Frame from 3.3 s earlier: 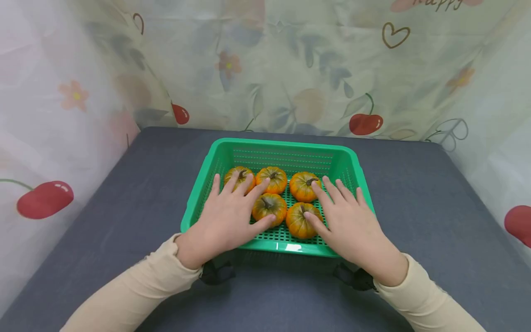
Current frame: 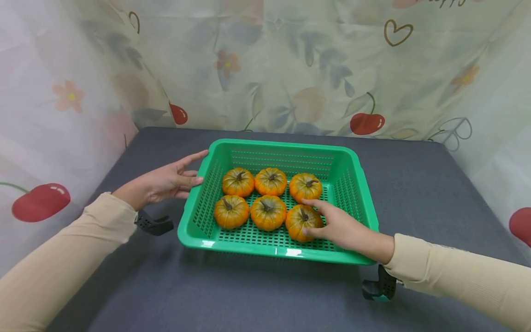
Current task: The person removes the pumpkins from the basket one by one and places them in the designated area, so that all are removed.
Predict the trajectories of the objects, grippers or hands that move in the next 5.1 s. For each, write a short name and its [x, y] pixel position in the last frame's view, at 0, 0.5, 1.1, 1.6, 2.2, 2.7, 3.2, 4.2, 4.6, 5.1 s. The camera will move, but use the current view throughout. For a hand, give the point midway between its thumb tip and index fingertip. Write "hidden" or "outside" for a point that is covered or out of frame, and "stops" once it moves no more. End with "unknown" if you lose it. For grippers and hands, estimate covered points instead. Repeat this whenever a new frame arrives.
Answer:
small orange pumpkin: [303, 223] [303, 224] [303, 226] [303, 228] [302, 232] [306, 221] [317, 202] [376, 158] [399, 154] [407, 162]
right hand: [299, 212] [299, 216] [297, 221] [296, 223] [296, 226] [300, 216] [312, 197] [371, 152] [390, 147] [402, 155]

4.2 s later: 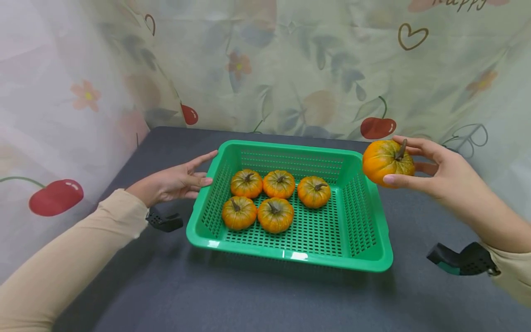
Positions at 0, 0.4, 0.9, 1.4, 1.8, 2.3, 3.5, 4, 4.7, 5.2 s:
small orange pumpkin: [388, 163] [411, 160] [420, 168] [405, 182] [397, 191] stops
right hand: [382, 157] [402, 152] [414, 160] [400, 175] [392, 183] [389, 185] [388, 183] [388, 183] [389, 183] [398, 178]

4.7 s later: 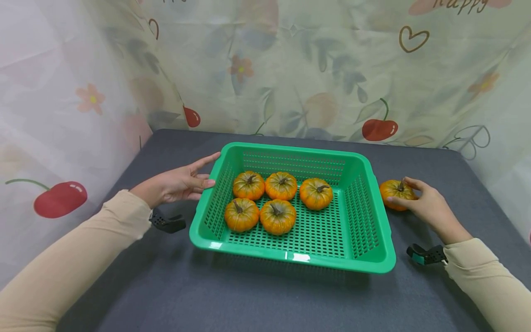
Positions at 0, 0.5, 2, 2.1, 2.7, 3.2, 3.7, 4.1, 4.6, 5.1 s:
small orange pumpkin: [278, 217] [278, 217] [278, 217] [278, 217] [278, 217] [278, 217] [278, 221] [281, 222] [287, 219] [297, 197]
right hand: [391, 185] [400, 179] [331, 165] [324, 171] [291, 196] [280, 207] [274, 217] [277, 220] [282, 217] [293, 197]

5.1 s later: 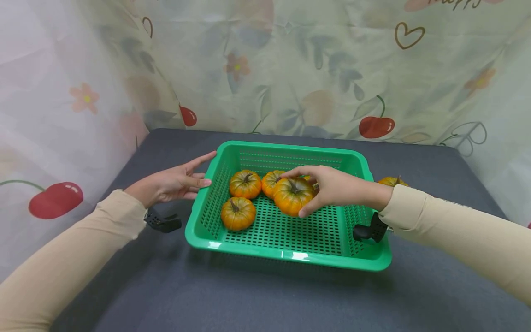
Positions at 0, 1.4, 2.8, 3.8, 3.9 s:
small orange pumpkin: [294, 196] [386, 168] [441, 190] [431, 198] [431, 198]
right hand: [289, 195] [380, 165] [429, 180] [419, 190] [419, 190]

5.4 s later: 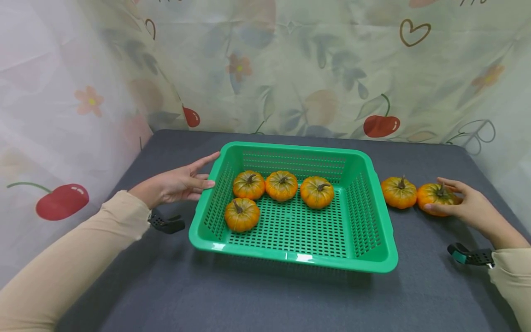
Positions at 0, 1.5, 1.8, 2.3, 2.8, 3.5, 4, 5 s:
right hand: [425, 188] [372, 152] [338, 154] [289, 179] [265, 203] [247, 208] [242, 214] [240, 220]

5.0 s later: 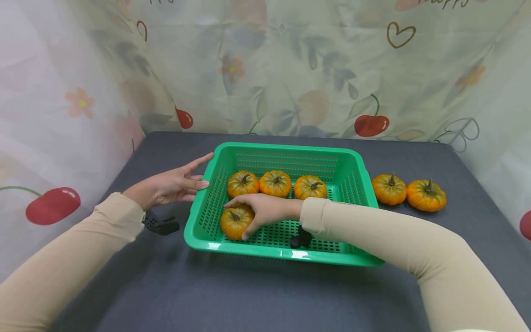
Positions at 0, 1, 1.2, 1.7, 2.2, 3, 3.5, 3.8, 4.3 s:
small orange pumpkin: [237, 222] [270, 207] [281, 199] [315, 174] [357, 157] [427, 161] [456, 173] [465, 183] [468, 197]
right hand: [235, 220] [265, 205] [276, 196] [309, 172] [350, 154] [415, 155] [446, 165] [456, 174] [458, 187]

